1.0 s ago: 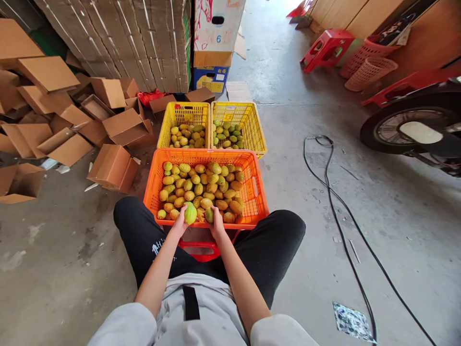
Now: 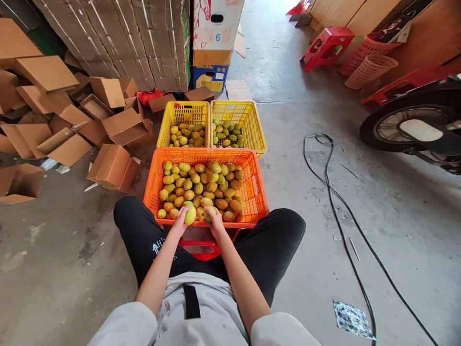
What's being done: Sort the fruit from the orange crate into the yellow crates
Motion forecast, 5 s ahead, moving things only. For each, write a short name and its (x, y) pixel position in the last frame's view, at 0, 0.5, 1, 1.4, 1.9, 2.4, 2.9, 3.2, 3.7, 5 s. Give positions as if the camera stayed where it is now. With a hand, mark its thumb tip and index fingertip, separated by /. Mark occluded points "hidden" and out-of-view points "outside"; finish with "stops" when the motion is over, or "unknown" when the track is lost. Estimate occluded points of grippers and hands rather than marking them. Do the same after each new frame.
left hand: (190, 206)/(190, 207) (183, 204)/(191, 204) (182, 201)/(190, 205) (190, 205)/(189, 207) (184, 204)/(192, 203) (188, 202)/(192, 206) stops
right hand: (204, 206)/(207, 207) (214, 203)/(207, 209) (213, 202)/(208, 205) (205, 204)/(208, 207) (211, 205)/(207, 208) (206, 203)/(209, 207) (205, 205)/(210, 208) (211, 205)/(209, 208) (209, 201)/(208, 207) (201, 206)/(203, 208)

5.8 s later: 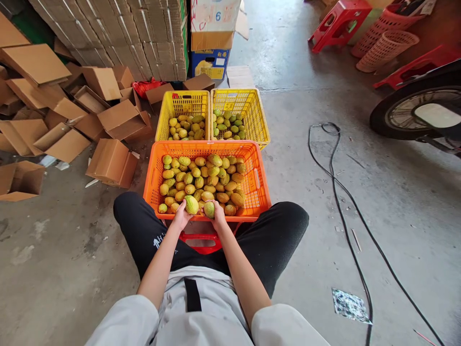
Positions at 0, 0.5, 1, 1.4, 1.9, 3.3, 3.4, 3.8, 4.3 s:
left hand: (186, 198)/(191, 198) (195, 203)/(192, 201) (191, 199)/(194, 198) (187, 197)/(194, 200) (191, 201)/(190, 199) (186, 197)/(191, 201) (189, 197)/(190, 201) (188, 198)/(189, 201) (182, 198)/(189, 199)
right hand: (211, 197)/(207, 201) (202, 201)/(206, 201) (209, 198)/(207, 202) (216, 199)/(210, 201) (209, 197)/(210, 200) (205, 199)/(211, 201) (205, 200)/(211, 202) (205, 201)/(210, 204) (209, 198)/(209, 201)

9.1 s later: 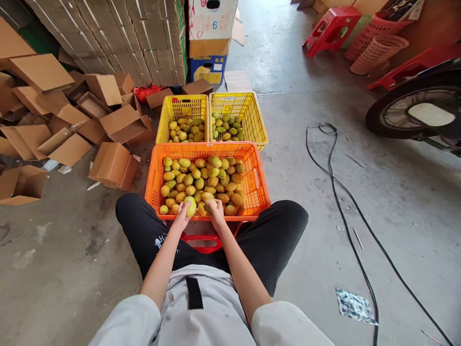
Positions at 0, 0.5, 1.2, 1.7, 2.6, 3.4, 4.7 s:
right hand: (207, 200)/(212, 201) (212, 199)/(208, 199) (212, 196)/(210, 199) (212, 198)/(211, 199) (217, 196)/(209, 200) (206, 198)/(213, 198) (209, 197)/(210, 198)

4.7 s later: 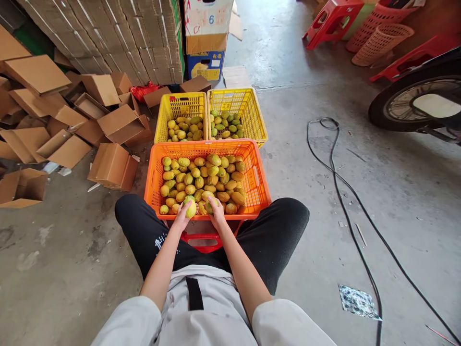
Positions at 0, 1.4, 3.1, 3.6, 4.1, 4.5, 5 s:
left hand: (192, 200)/(192, 201) (192, 199)/(190, 200) (188, 198)/(189, 199) (184, 199)/(191, 198) (194, 199)/(191, 200) (187, 198)/(189, 200) (183, 197)/(192, 198)

